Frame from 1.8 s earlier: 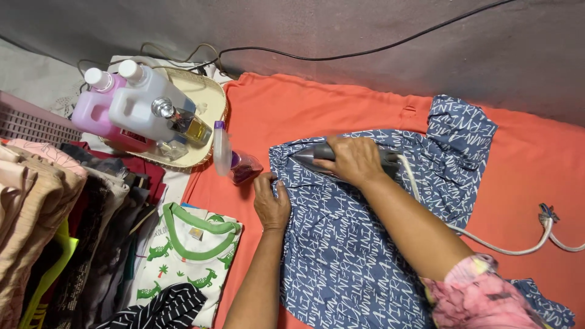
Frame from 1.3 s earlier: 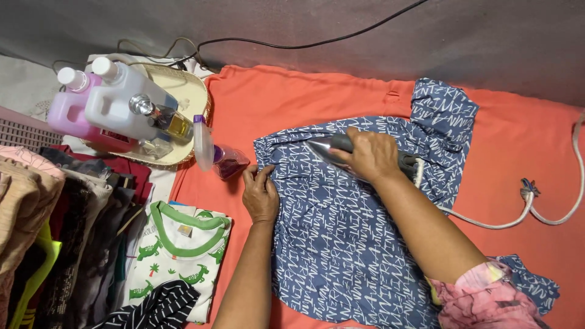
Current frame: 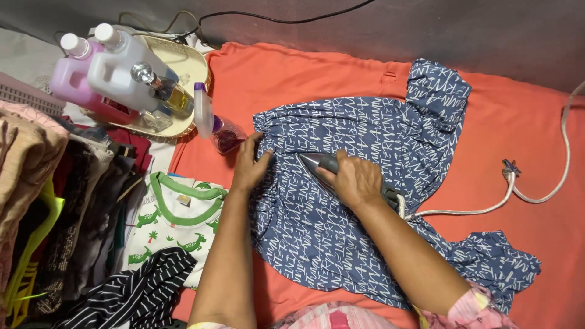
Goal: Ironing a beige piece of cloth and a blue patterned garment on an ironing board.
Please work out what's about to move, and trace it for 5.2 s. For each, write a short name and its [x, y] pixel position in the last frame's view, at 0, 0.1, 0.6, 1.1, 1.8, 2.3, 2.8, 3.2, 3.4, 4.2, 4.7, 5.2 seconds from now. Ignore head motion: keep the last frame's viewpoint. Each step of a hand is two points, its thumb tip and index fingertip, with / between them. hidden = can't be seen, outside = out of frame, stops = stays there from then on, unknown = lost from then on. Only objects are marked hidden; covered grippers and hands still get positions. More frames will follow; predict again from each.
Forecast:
grey clothes iron: [346, 182] [349, 194] [320, 183] [308, 182] [348, 228] [332, 242] [320, 260] [327, 259] [336, 251] [373, 273] [421, 307] [425, 299]
blue patterned pants: [352, 194] [352, 194] [350, 192] [350, 190] [352, 194] [352, 190] [350, 193] [348, 209] stops
left hand: [269, 153]/[261, 136] [265, 163]/[252, 144] [257, 180]/[251, 185] [257, 176]/[249, 179] [265, 215]/[246, 208] [249, 230]/[241, 229] [248, 232]/[240, 230] [309, 314]/[299, 314] outside [289, 271]/[275, 246] [291, 271]/[267, 246] [311, 298]/[307, 284]
right hand: [317, 173]/[341, 169] [321, 185]/[344, 179] [292, 179]/[314, 171] [278, 178]/[299, 170] [317, 227]/[339, 217] [300, 245]/[321, 230] [291, 266]/[312, 248] [298, 266]/[317, 246] [305, 254]/[326, 236] [342, 271]/[365, 254] [387, 304]/[409, 288] [398, 305]/[412, 283]

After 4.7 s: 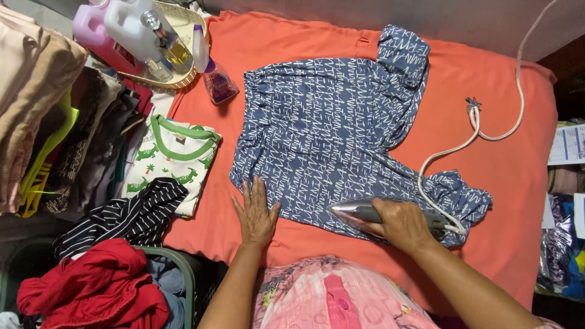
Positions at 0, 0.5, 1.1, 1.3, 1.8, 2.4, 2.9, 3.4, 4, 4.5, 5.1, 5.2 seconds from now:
grey clothes iron: [388, 219] [391, 212] [374, 206] [368, 198] [348, 202] [324, 196] [305, 195] [294, 181] [298, 191] [339, 192] [396, 184] [401, 184]
left hand: [279, 202]/[259, 178] [295, 219]/[291, 206] [291, 221]/[289, 222] [291, 223]/[289, 222] [286, 225]/[283, 221] [246, 185]/[234, 181] [238, 188]/[228, 178] [234, 191]/[237, 180] [251, 169]/[249, 152] stops
right hand: [359, 217]/[379, 207] [368, 218]/[381, 202] [354, 220]/[363, 202] [342, 206]/[355, 191] [330, 217]/[334, 197] [301, 210]/[314, 194] [283, 206]/[294, 191] [269, 188]/[283, 177] [272, 197]/[284, 183] [313, 189]/[332, 180] [373, 173]/[398, 174] [377, 171]/[402, 171]

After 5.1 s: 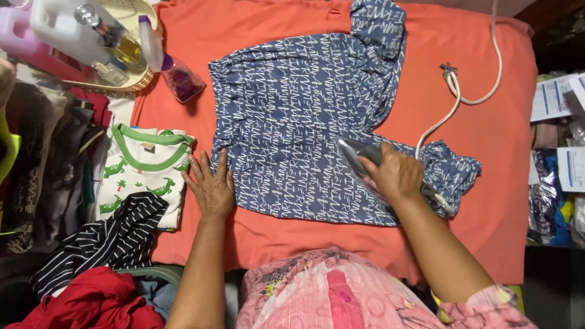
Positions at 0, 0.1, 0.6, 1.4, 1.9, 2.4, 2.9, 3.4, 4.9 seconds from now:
grey clothes iron: [382, 173] [386, 172] [376, 174] [340, 149] [351, 179] [359, 204] [354, 208] [371, 171] [341, 140]
left hand: [230, 173]/[224, 151] [229, 174]/[223, 152] [290, 165]/[281, 139] [290, 165]/[276, 137] [282, 163]/[273, 137] [279, 165]/[274, 136] [278, 177]/[273, 155] [279, 178]/[272, 156] [275, 165]/[259, 128]
right hand: [357, 164]/[382, 161] [361, 161]/[386, 157] [350, 167]/[373, 162] [315, 142]/[338, 138] [325, 176]/[345, 168] [331, 197]/[351, 188] [328, 203]/[350, 194] [349, 162]/[373, 160] [313, 144]/[328, 130]

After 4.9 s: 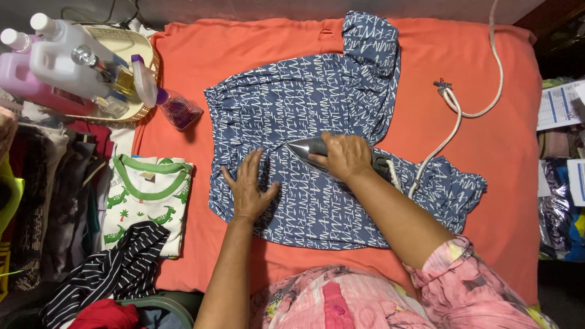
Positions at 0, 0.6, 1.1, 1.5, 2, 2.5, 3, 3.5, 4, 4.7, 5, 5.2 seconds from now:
grey clothes iron: [337, 157] [307, 152] [283, 137] [286, 146] [345, 168] [372, 199] [387, 232] [367, 186] [363, 168] [341, 124] [339, 112] [336, 96]
blue patterned pants: [309, 151] [313, 155] [316, 161] [315, 160] [309, 156] [311, 150] [317, 154] stops
left hand: [274, 185]/[255, 150] [230, 162]/[214, 159] [229, 166]/[214, 160] [230, 165]/[213, 160] [228, 164]/[212, 158] [229, 161]/[212, 152] [292, 186]/[280, 161] [291, 187]/[278, 162] [290, 187]/[277, 161] [287, 189]/[269, 161] [287, 182]/[270, 156] [284, 144]/[274, 125]
right hand: [309, 163]/[325, 148] [286, 161]/[290, 144] [261, 147]/[271, 131] [262, 153]/[275, 139] [319, 166]/[340, 159] [346, 193]/[366, 186] [359, 232]/[376, 219] [348, 190]/[354, 173] [342, 180]/[343, 160] [316, 126]/[330, 111] [313, 111]/[328, 96] [310, 90]/[328, 80]

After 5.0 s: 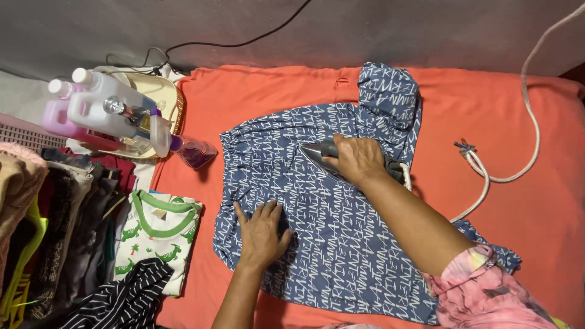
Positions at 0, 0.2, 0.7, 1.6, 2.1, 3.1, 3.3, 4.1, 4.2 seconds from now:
grey clothes iron: [349, 162] [347, 145] [335, 135] [304, 125] [307, 147] [262, 133] [278, 152] [314, 157] [322, 179]
blue patterned pants: [329, 208] [329, 208] [329, 208] [329, 208] [329, 208] [327, 196] stops
left hand: [292, 230]/[278, 201] [293, 190]/[284, 170] [300, 182]/[285, 156] [297, 181]/[274, 154] [244, 169]/[231, 159] [232, 166]/[227, 170] stops
right hand: [322, 160]/[339, 145] [321, 139]/[341, 128] [312, 126]/[330, 119] [283, 118]/[301, 111] [282, 142]/[300, 134] [240, 135]/[255, 123] [255, 151]/[270, 139] [292, 150]/[310, 140] [299, 172]/[318, 164]

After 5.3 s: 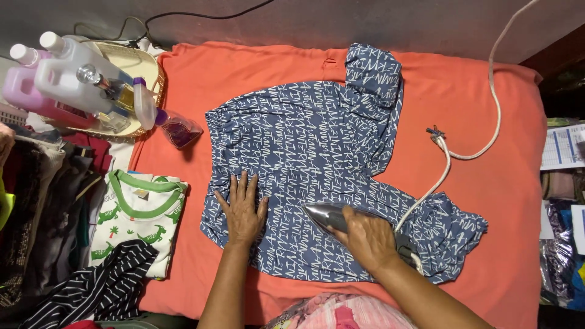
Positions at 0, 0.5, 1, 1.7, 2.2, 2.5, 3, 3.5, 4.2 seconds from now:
grey clothes iron: [355, 229] [356, 236] [364, 238] [364, 267] [343, 270] [332, 254] [314, 255] [294, 249] [290, 244]
left hand: [267, 197]/[255, 176] [313, 274]/[306, 269] [317, 292]/[320, 289] [280, 281]/[284, 272] [227, 239]/[206, 220] [213, 243]/[204, 224] [223, 233]/[211, 226] stops
right hand: [330, 224]/[348, 214] [329, 231]/[349, 217] [339, 235]/[359, 223] [340, 266]/[353, 250] [325, 284]/[326, 262] [313, 262]/[322, 246] [295, 269]/[300, 249] [277, 268]/[280, 247] [272, 253]/[275, 232]

